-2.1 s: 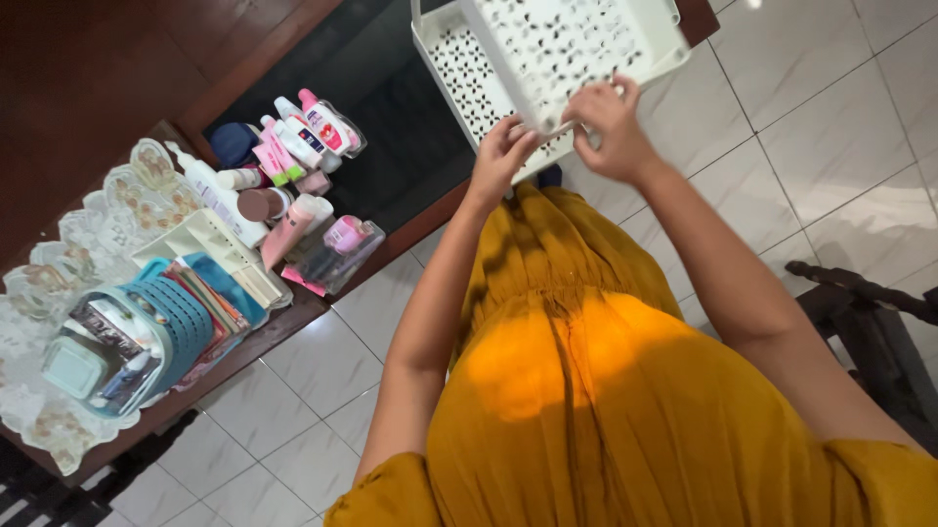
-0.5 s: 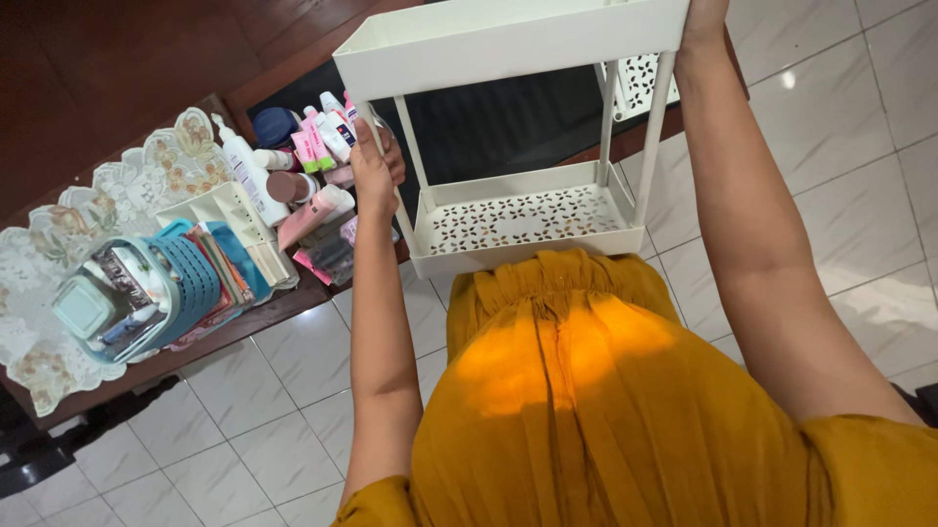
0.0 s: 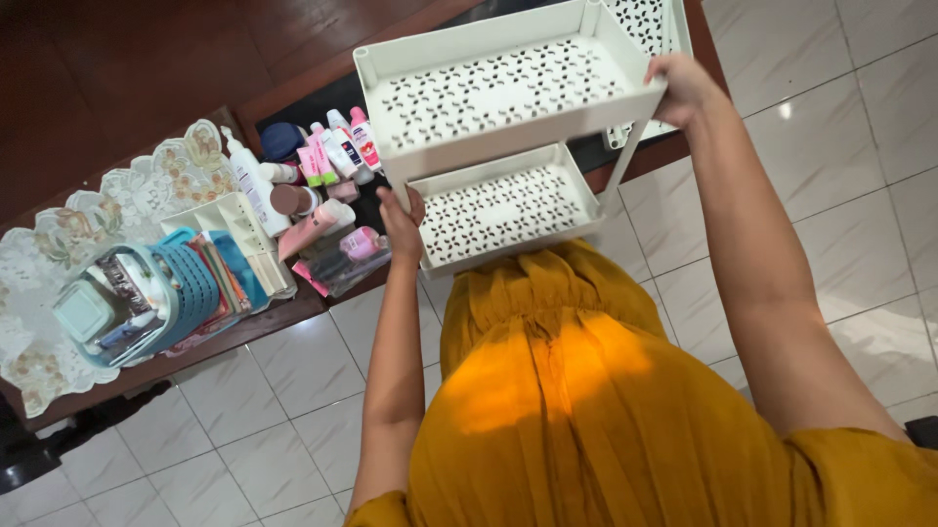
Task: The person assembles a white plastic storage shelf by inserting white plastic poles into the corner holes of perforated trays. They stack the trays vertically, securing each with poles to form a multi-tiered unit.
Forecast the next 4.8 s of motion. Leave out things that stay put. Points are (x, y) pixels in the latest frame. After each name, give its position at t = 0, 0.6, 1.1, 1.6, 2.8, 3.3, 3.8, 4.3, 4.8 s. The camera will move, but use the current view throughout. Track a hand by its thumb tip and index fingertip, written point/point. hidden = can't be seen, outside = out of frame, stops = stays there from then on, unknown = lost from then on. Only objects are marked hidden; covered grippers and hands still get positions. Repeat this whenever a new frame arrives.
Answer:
white two-tier perforated plastic shelf: (501, 143) (497, 144) (493, 157) (494, 153) (486, 122) (479, 136) (487, 162) (487, 162) (491, 168)
white plastic pole: hidden hidden hidden hidden (579, 38) outside (600, 63) (610, 157) (725, 186)
left hand: (378, 189)/(411, 193) (420, 225)/(414, 210) (410, 236)/(420, 225) (400, 225)/(424, 238) (549, 148)/(536, 132) (541, 158)/(530, 143) (587, 151)/(579, 102) (582, 165)/(591, 115) (569, 211)/(569, 192)
right hand: (645, 80)/(630, 68) (614, 155)/(602, 112) (609, 154)/(599, 119) (598, 134)/(600, 128) (585, 124)/(594, 113) (597, 110)/(605, 101) (601, 162)/(603, 142) (592, 206)/(600, 188) (610, 185)/(618, 181)

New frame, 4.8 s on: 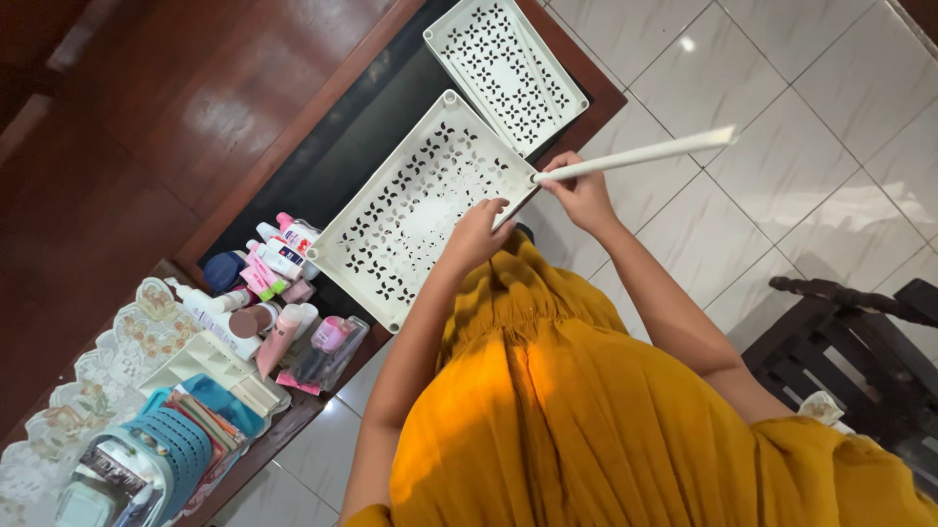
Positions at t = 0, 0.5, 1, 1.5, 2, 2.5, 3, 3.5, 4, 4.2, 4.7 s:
white plastic pole: (633, 157) (580, 135) (549, 161) (542, 162) stops
white plastic pole: hidden hidden hidden hidden hidden (478, 112) (483, 114) (491, 86) (500, 121) (481, 134) (477, 135)
left hand: (512, 223)/(506, 203) (524, 204)/(526, 176) (523, 204)/(526, 176) (514, 203)/(510, 176) (486, 154)/(490, 143) (490, 147)/(496, 141) (487, 160)/(494, 152) (487, 144)/(489, 134) (430, 112)/(419, 85) (395, 152)/(379, 139) (367, 181)/(375, 168)
right hand: (541, 183)/(547, 176) (531, 180)/(536, 174) (527, 183)/(536, 178) (540, 184)/(537, 164) (546, 175)/(545, 170) (520, 154)/(517, 153) (512, 152)/(517, 146) (527, 148)/(523, 137) (563, 144)/(556, 124) (573, 131)/(562, 110) (565, 127)/(563, 92)

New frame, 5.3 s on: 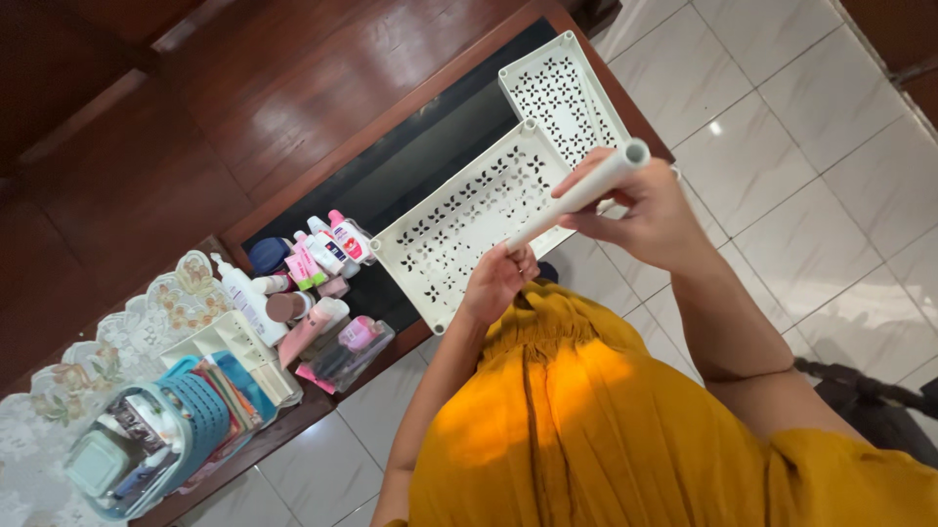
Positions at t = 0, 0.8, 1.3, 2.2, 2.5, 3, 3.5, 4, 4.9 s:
white two-tier perforated plastic shelf: (472, 222) (472, 222) (472, 222) (457, 254) stops
white plastic pole: (575, 198) (681, 82) (583, 74) (512, 131) (514, 131) (516, 138) (490, 137) stops
white plastic pole: (592, 102) (592, 102) (592, 102) (592, 102) (592, 102) (592, 102) (592, 102) (592, 102) (567, 117)
left hand: (500, 243)/(514, 258) (494, 230)/(501, 224) (495, 188)/(485, 171) (508, 167)/(506, 152) (508, 167)/(507, 154) (509, 173)/(508, 158) (504, 207)/(496, 174) (524, 243)/(523, 213) (518, 216)/(527, 190)
right hand: (564, 225)/(562, 198) (641, 116)/(640, 100) (556, 114)/(560, 94) (507, 152)/(511, 145) (508, 156)/(518, 149) (511, 162)/(514, 152) (583, 199)/(584, 193) (598, 228)/(599, 225) (570, 199)/(580, 193)

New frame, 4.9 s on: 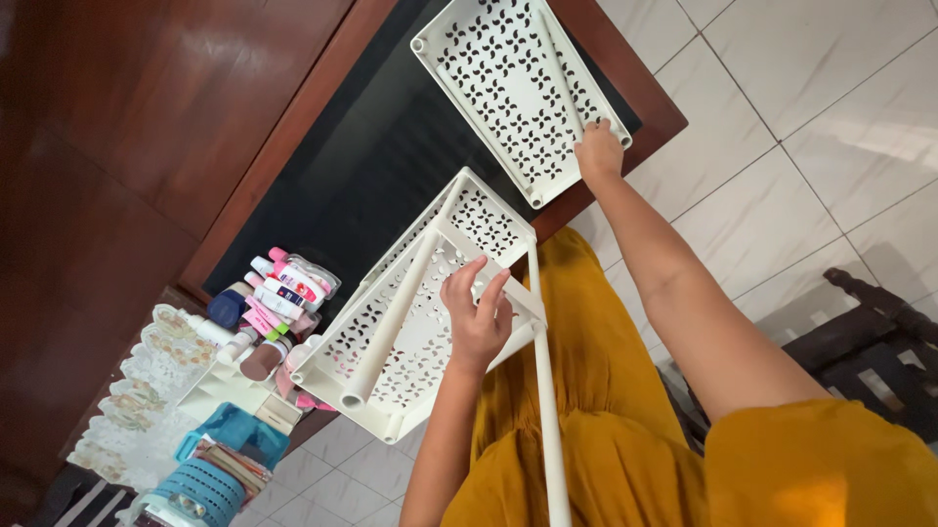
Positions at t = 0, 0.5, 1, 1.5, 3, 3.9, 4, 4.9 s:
white two-tier perforated plastic shelf: (421, 310) (421, 310) (421, 310) (421, 310) (432, 277) (412, 231) (410, 232) (388, 247)
white plastic pole: (561, 76) (542, 110) (503, 394) outside (479, 409) (530, 324) (533, 318) (467, 335)
left hand: (498, 297)/(504, 272) (504, 307)/(511, 288) (508, 383)/(495, 359) outside/(296, 492) (405, 322)/(396, 301) (422, 340)/(424, 319) (426, 339)/(416, 315) (441, 352)/(414, 317)
right hand: (575, 145)/(589, 131) (557, 183)/(569, 172) (607, 362)/(600, 340) (568, 520)/outside (485, 358)/(494, 344) (504, 269)/(495, 243) (503, 263)/(493, 239) (440, 287)/(442, 277)

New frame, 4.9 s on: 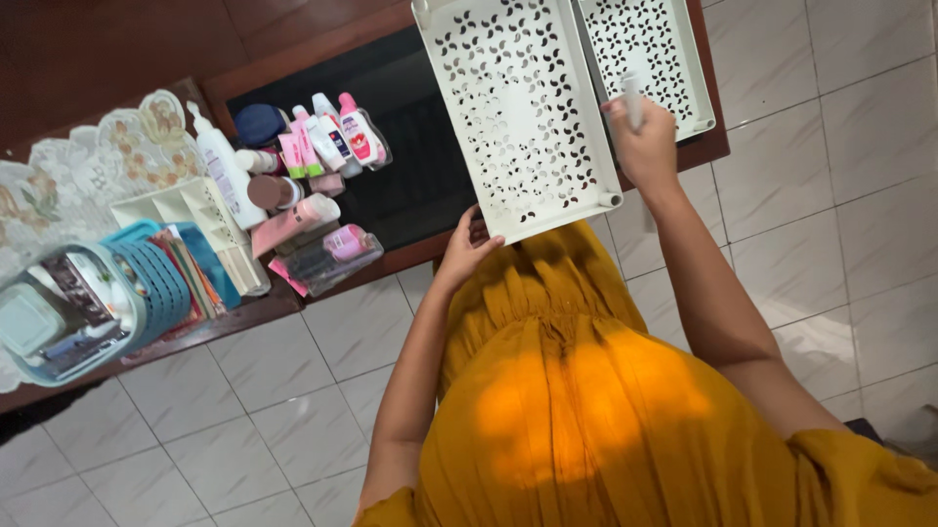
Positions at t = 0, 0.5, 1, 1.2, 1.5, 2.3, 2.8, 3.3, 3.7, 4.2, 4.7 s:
white two-tier perforated plastic shelf: (516, 110) (508, 121) (519, 119) (517, 123) (524, 127) (525, 123) (525, 132) (523, 141) (530, 137) (529, 103) (514, 113)
white plastic pole: (639, 139) (587, 160) (550, 184) (538, 210) (552, 224) (535, 266) (538, 266) (545, 284) (535, 286) (527, 274) (505, 284)
left hand: (501, 238)/(479, 204) (494, 231)/(495, 225) (494, 243)/(496, 225) (505, 241)/(505, 226) (500, 239)/(499, 226) (506, 253)/(502, 233) (521, 280)/(538, 255) (522, 287)/(529, 271) (523, 287)/(532, 273) (529, 295)/(540, 263) (635, 353)/(648, 328)
right hand: (612, 109)/(608, 109) (611, 99)/(597, 114) (579, 148)/(575, 139) (531, 205)/(532, 184) (510, 246)/(511, 234) (518, 261)/(502, 250) (525, 266)/(514, 254) (526, 282)/(522, 267) (523, 282)/(513, 268) (526, 262)/(518, 251) (604, 199)/(598, 186)

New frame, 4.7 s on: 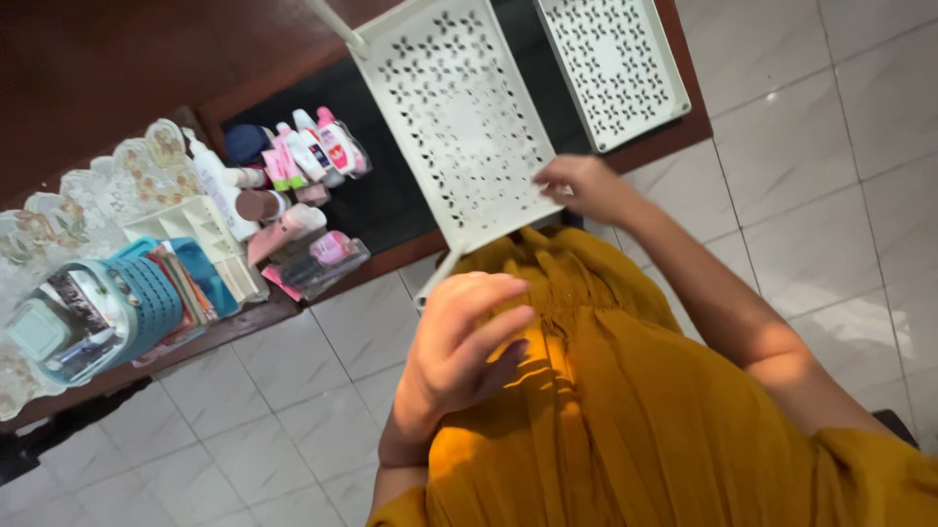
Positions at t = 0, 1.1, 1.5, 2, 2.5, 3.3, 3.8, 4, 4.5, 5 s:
white plastic pole: hidden (567, 104) (567, 104) (571, 97) (622, 82) (616, 216) (573, 191) (611, 172) (693, 134) (652, 167)
left hand: (522, 330)/(519, 304) (645, 169)/(644, 163) (641, 154)/(640, 150) (641, 173)/(642, 168) (616, 205)/(619, 199) (631, 210)/(628, 182) (515, 221)/(480, 196) (493, 221)/(483, 200) (587, 211)/(588, 191) (579, 213)/(579, 194)
right hand: (543, 198)/(536, 187) (598, 154)/(598, 151) (581, 144)/(585, 137) (581, 144)/(588, 136) (612, 161)/(607, 155) (606, 230)/(598, 218) (658, 190)/(650, 172) (716, 149)/(720, 123) (621, 186)/(611, 177) (603, 193)/(598, 186)

